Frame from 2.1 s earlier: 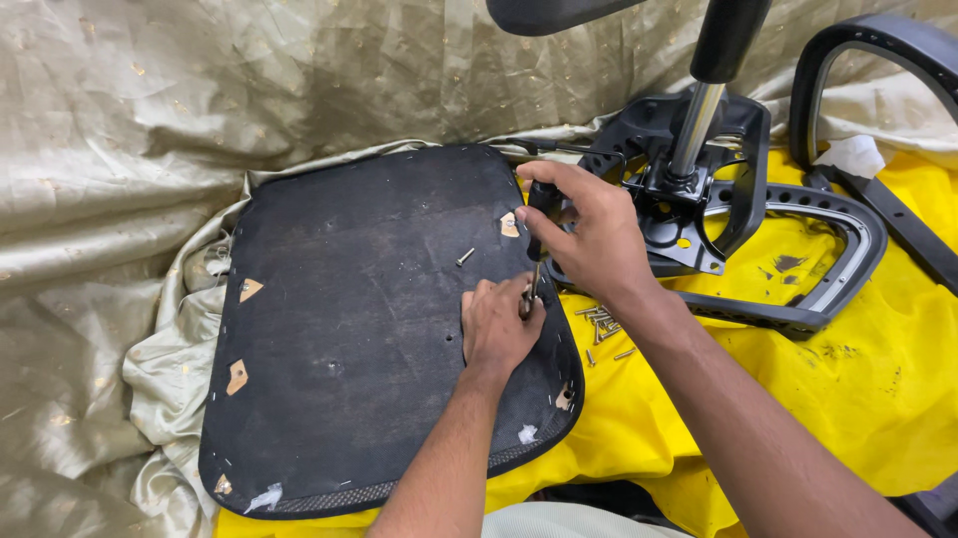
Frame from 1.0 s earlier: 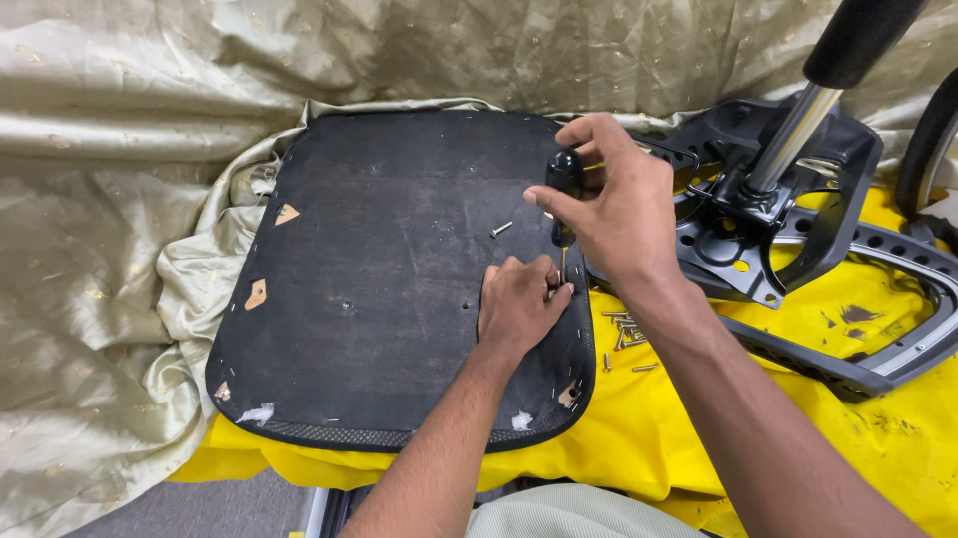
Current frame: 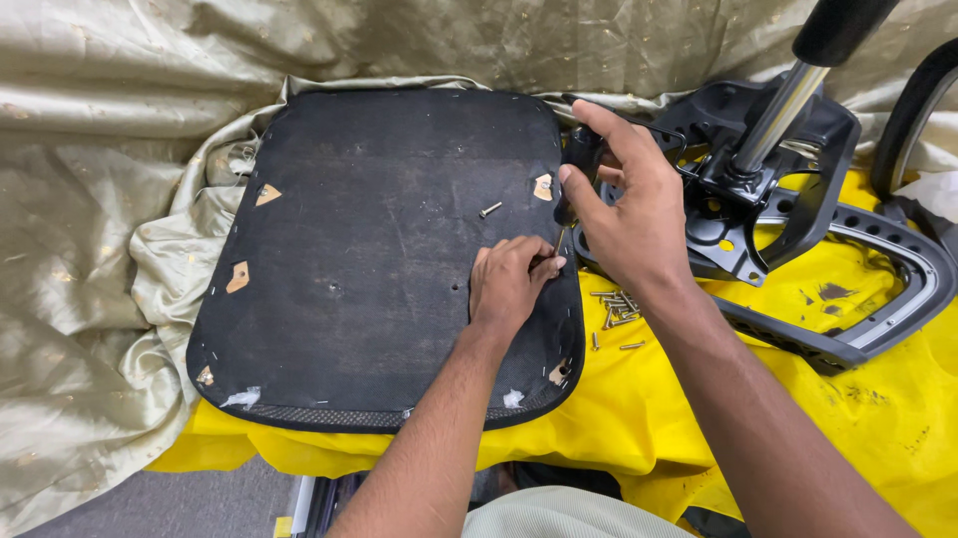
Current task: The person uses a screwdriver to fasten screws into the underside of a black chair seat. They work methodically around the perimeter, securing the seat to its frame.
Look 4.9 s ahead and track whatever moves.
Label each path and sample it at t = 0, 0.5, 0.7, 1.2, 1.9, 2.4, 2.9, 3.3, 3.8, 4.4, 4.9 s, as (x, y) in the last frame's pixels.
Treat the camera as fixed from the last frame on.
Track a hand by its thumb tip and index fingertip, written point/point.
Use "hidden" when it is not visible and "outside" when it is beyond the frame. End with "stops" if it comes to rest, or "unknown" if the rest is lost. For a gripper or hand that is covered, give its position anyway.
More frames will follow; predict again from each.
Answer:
black-handled screwdriver: (570, 199) (572, 199) (568, 205) (561, 210) (557, 214) (543, 208) (549, 207) (535, 212) (561, 206) (565, 206) (559, 196)
left hand: (563, 263)/(547, 262) (564, 261)/(562, 248) (565, 263)/(551, 260) (562, 266)/(561, 260) (562, 273)/(547, 262) (560, 270)/(542, 261) (549, 272)/(548, 264) (547, 263)/(538, 266) (560, 266)/(546, 260) (571, 259)/(544, 270) (557, 271)/(548, 258)
right hand: (562, 171)/(577, 104) (563, 165)/(569, 111) (550, 169)/(552, 128) (538, 167)/(531, 147) (531, 178)/(522, 163) (518, 186)/(505, 158) (527, 178)/(512, 150) (517, 187)/(495, 164) (544, 175)/(536, 135) (546, 168)/(538, 154) (545, 169)/(548, 99)

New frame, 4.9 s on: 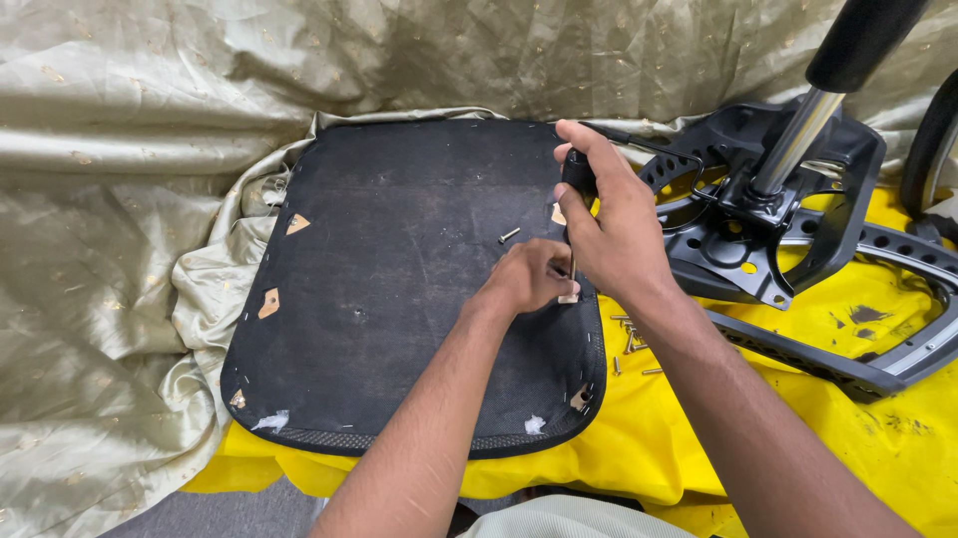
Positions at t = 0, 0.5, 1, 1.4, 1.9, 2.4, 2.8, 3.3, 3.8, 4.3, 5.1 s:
black-handled screwdriver: (575, 217) (582, 226) (590, 219) (585, 219) (588, 221) (585, 221) (585, 223) (589, 220) (601, 216) (594, 221) (582, 224)
left hand: (576, 289)/(567, 276) (585, 288)/(567, 284) (574, 286)/(582, 272) (582, 279)/(563, 277) (580, 284)/(585, 268) (579, 284)/(565, 276) (581, 287)/(580, 277) (581, 293)/(578, 273) (587, 279)/(576, 270) (586, 272)/(574, 247) (586, 275)/(568, 269)
right hand: (561, 191)/(562, 126) (551, 184)/(552, 168) (581, 174)/(577, 137) (565, 178)/(561, 147) (566, 182)/(563, 157) (564, 175)/(559, 156) (554, 181)/(554, 152) (573, 170)/(570, 149) (587, 167)/(591, 132) (584, 171)/(583, 136) (559, 181)/(558, 160)

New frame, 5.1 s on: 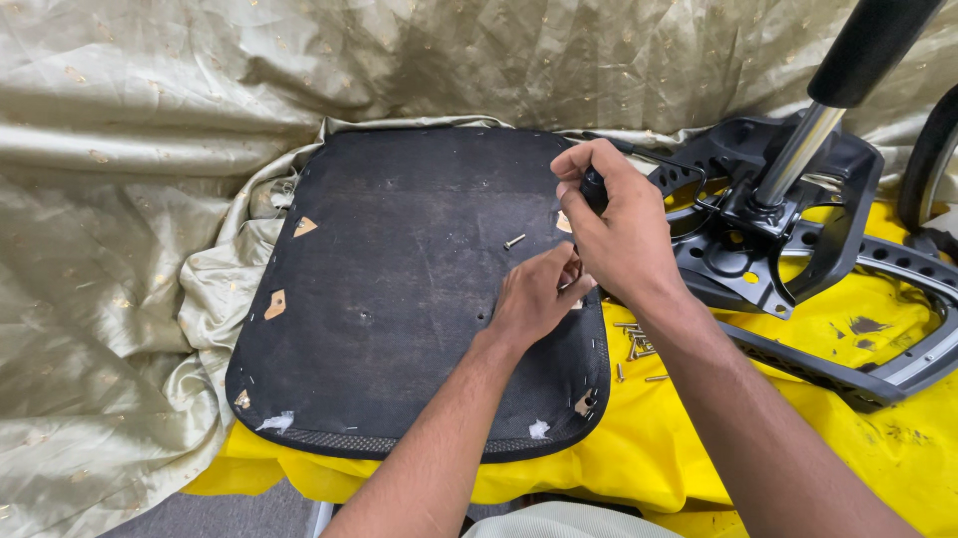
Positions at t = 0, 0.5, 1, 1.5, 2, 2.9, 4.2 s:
black-handled screwdriver: (587, 229) (585, 230) (591, 228) (597, 228) (596, 227) (596, 228) (609, 220)
left hand: (590, 280)/(572, 274) (590, 288)/(576, 280) (585, 287)/(582, 282) (591, 290)/(574, 285) (580, 296)/(588, 285) (587, 292)/(591, 283) (604, 284)/(597, 278)
right hand: (565, 187)/(564, 166) (560, 198)/(562, 172) (567, 187)/(573, 173) (577, 187)/(574, 169) (581, 186)/(580, 168) (573, 192)/(571, 172) (584, 181)/(629, 126)

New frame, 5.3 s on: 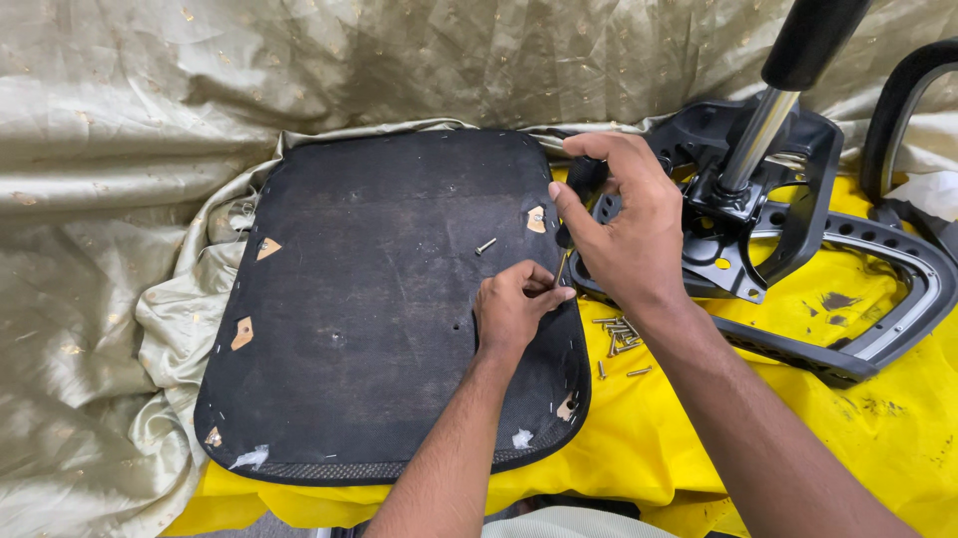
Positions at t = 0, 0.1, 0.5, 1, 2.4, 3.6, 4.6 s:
right hand: (559, 186)/(573, 146) (564, 185)/(575, 155) (566, 181)/(566, 135) (567, 191)/(579, 120) (561, 172)/(556, 138) (533, 194)/(524, 174) (555, 180)/(546, 161)

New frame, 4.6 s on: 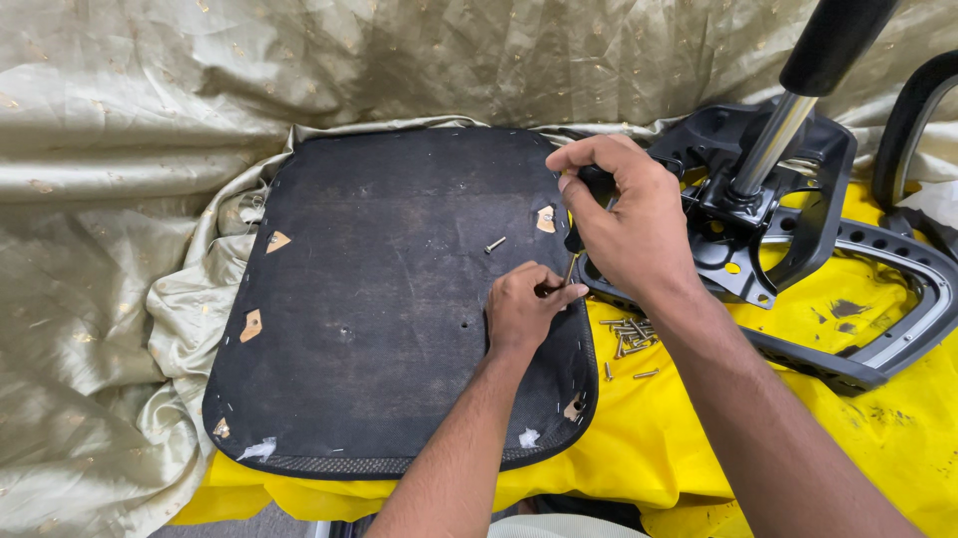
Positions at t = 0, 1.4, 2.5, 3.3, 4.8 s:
right hand: (567, 181)/(559, 162) (568, 187)/(560, 155) (559, 190)/(547, 150) (548, 196)/(542, 159) (572, 174)/(563, 126)

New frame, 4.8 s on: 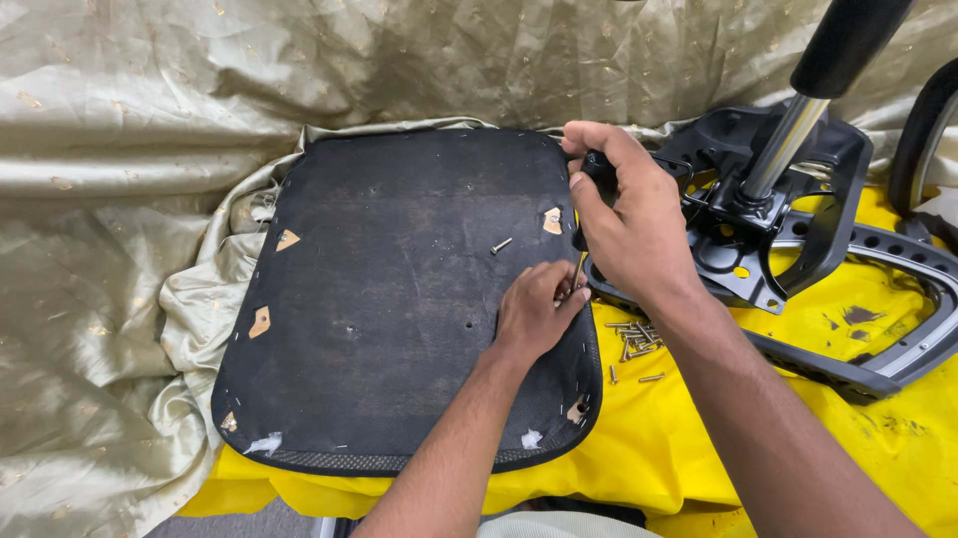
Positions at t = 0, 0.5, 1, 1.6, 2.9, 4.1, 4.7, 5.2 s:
black-handled screwdriver: (587, 223) (602, 230) (591, 220) (583, 240) (608, 210) (671, 209) (642, 184) (598, 165)
left hand: (584, 294)/(575, 289) (591, 289)/(571, 288) (598, 307)/(561, 303) (601, 319)/(588, 308) (585, 293)/(579, 285) (612, 315)/(616, 290) (586, 295)/(554, 221) (583, 300)/(550, 203)
right hand: (578, 175)/(570, 128) (565, 184)/(586, 130) (553, 194)/(589, 119) (558, 209)/(572, 159) (605, 175)/(633, 117) (676, 173)/(705, 121) (665, 150)/(695, 108) (594, 143)/(613, 107)

